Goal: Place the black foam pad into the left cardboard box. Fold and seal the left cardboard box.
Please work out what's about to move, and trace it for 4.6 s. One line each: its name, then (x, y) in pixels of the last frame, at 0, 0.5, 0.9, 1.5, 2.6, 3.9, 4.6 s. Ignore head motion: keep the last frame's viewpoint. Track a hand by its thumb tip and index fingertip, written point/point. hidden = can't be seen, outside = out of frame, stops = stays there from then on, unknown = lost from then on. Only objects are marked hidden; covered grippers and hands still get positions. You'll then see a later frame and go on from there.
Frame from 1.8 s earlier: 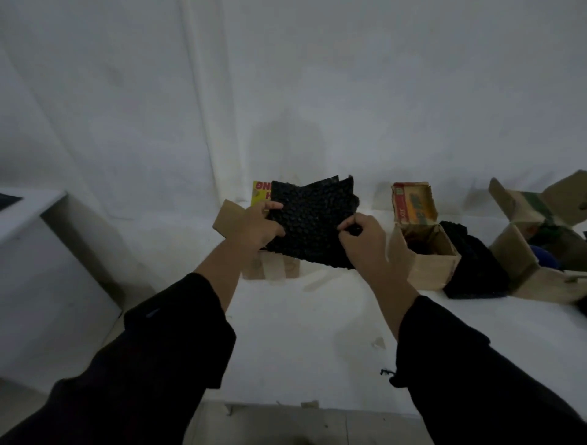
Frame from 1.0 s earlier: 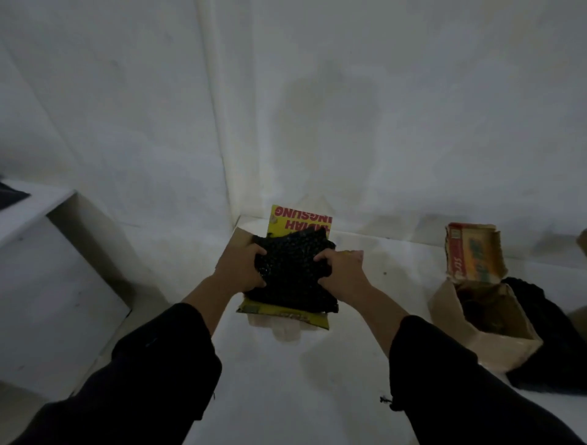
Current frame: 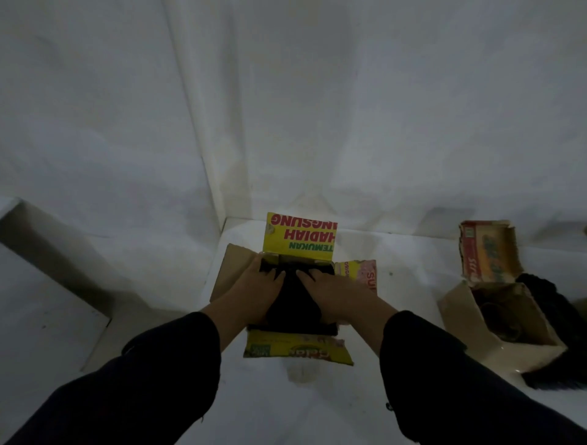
left hand: (276, 303)/(285, 263) (277, 309)/(288, 259) (247, 265)/(226, 229) (261, 294)/(271, 263) (260, 292)/(268, 265) (280, 309)/(267, 266) (282, 310)/(268, 265)
right hand: (321, 312)/(296, 265) (314, 308)/(297, 267) (350, 264)/(367, 239) (323, 282)/(345, 240) (335, 374)/(308, 338) (301, 269)/(312, 256) (301, 260)/(301, 264)

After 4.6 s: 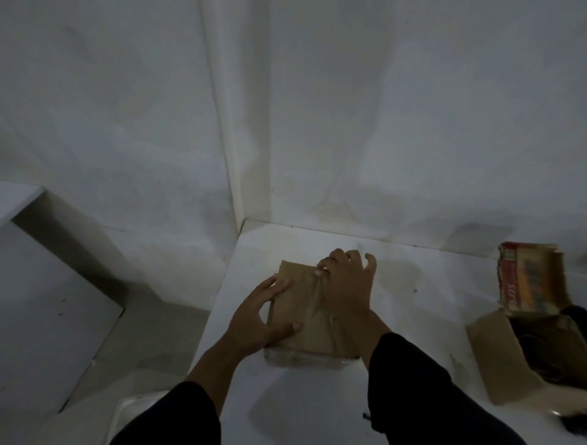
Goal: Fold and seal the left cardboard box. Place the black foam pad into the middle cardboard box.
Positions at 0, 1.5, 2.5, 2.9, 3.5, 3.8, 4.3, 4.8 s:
cardboard box with yellow inner flaps: (310, 314) (311, 315) (348, 333) (337, 332) stops
left hand: (301, 326)/(287, 276) (297, 322)/(283, 281) (339, 340)/(321, 294) (431, 350)/(393, 314) outside outside outside outside
right hand: (322, 273)/(321, 276) (324, 294)/(341, 266) (383, 335)/(401, 313) (447, 357)/(456, 317) outside outside outside outside

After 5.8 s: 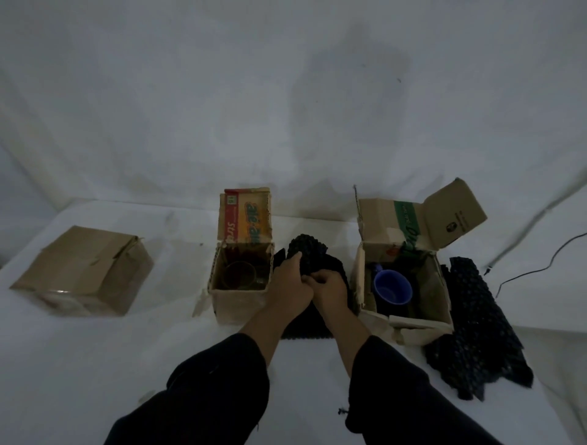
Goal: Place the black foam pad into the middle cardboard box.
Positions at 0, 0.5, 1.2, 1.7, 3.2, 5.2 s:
black foam pad: (308, 257) (306, 241) (274, 255) (254, 242) (242, 262) (245, 259)
left hand: (302, 280)/(297, 248) (310, 261)/(296, 236) (257, 263)/(277, 237) (255, 255)/(259, 244) (218, 268)/(217, 267) (227, 245)/(234, 218)
right hand: (301, 279)/(304, 292) (302, 258)/(297, 255) (292, 255)/(291, 226) (291, 238)/(279, 227) (276, 278)/(268, 266) (259, 258)/(261, 260)

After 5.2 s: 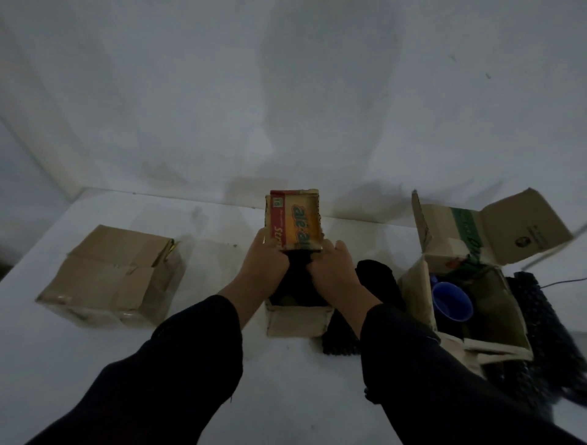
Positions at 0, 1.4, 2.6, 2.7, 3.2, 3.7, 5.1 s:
black foam pad: (374, 283) (374, 283) (381, 296) (380, 296) (383, 287) (390, 291) (300, 288)
left hand: (278, 254)/(283, 224) (313, 279)/(322, 250) (363, 323)/(358, 298) (364, 315)/(357, 297) (376, 308)/(364, 290) (365, 295)/(367, 294) (273, 295)/(285, 293)
right hand: (312, 269)/(312, 271) (348, 277)/(340, 258) (373, 330)/(371, 306) (376, 327)/(371, 307) (383, 310)/(385, 301) (378, 282)/(392, 268) (320, 299)/(309, 289)

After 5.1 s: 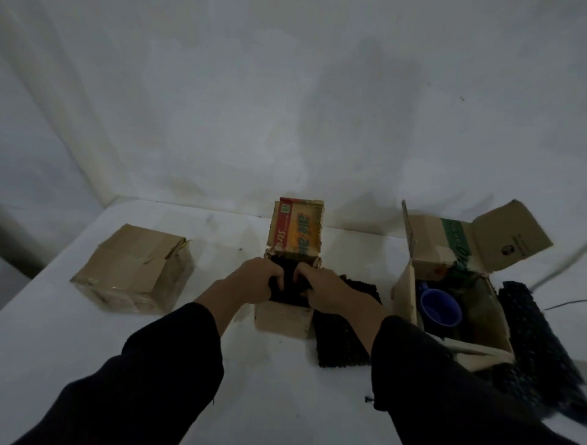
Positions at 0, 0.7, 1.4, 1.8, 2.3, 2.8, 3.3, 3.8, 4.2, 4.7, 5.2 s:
black foam pad: (290, 281) (293, 285) (290, 287) (285, 298) stops
black foam pad: (345, 328) (345, 328) (345, 328) (345, 328) (345, 328) (345, 328) (345, 328) (345, 328) (345, 328) (360, 308) (356, 286)
left hand: (266, 286)/(278, 286) (267, 289)/(278, 296) (265, 288)/(275, 298) (273, 296)/(264, 306) (267, 313)/(263, 303) (269, 308)/(276, 296) (332, 309)/(338, 275) (351, 355)/(347, 319) (340, 352)/(334, 318) (340, 335)/(336, 300) (357, 300)/(332, 276)
right hand: (309, 293)/(298, 282) (306, 298)/(297, 285) (300, 298)/(299, 304) (301, 299)/(309, 313) (298, 295)/(309, 309) (307, 298)/(310, 299) (348, 304)/(348, 291) (359, 338)/(361, 315) (342, 338)/(353, 324) (344, 322)/(345, 318) (353, 309)/(341, 296)

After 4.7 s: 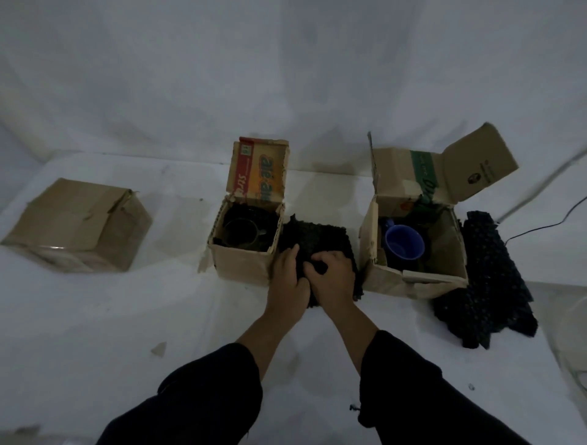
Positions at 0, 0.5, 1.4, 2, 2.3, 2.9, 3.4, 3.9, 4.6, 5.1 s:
black foam pad: (316, 248) (307, 224) (309, 215) (303, 245) (292, 245) (261, 241) (246, 236) (253, 221) (257, 222) (258, 230)
left hand: (300, 275)/(297, 242) (314, 240)/(290, 217) (314, 235)/(282, 196) (297, 239)/(300, 213) (293, 235)/(297, 217) (272, 234)/(266, 216) (242, 231)/(246, 213) (266, 236)/(256, 206) (260, 229)/(253, 217) (263, 236)/(250, 251)
right hand: (306, 264)/(309, 259) (311, 249)/(298, 237) (307, 216)/(300, 214) (313, 234)/(315, 221) (320, 228)/(318, 216) (277, 228)/(277, 204) (254, 241)/(270, 218) (279, 224)/(274, 211) (269, 206)/(262, 203) (266, 223)/(261, 223)

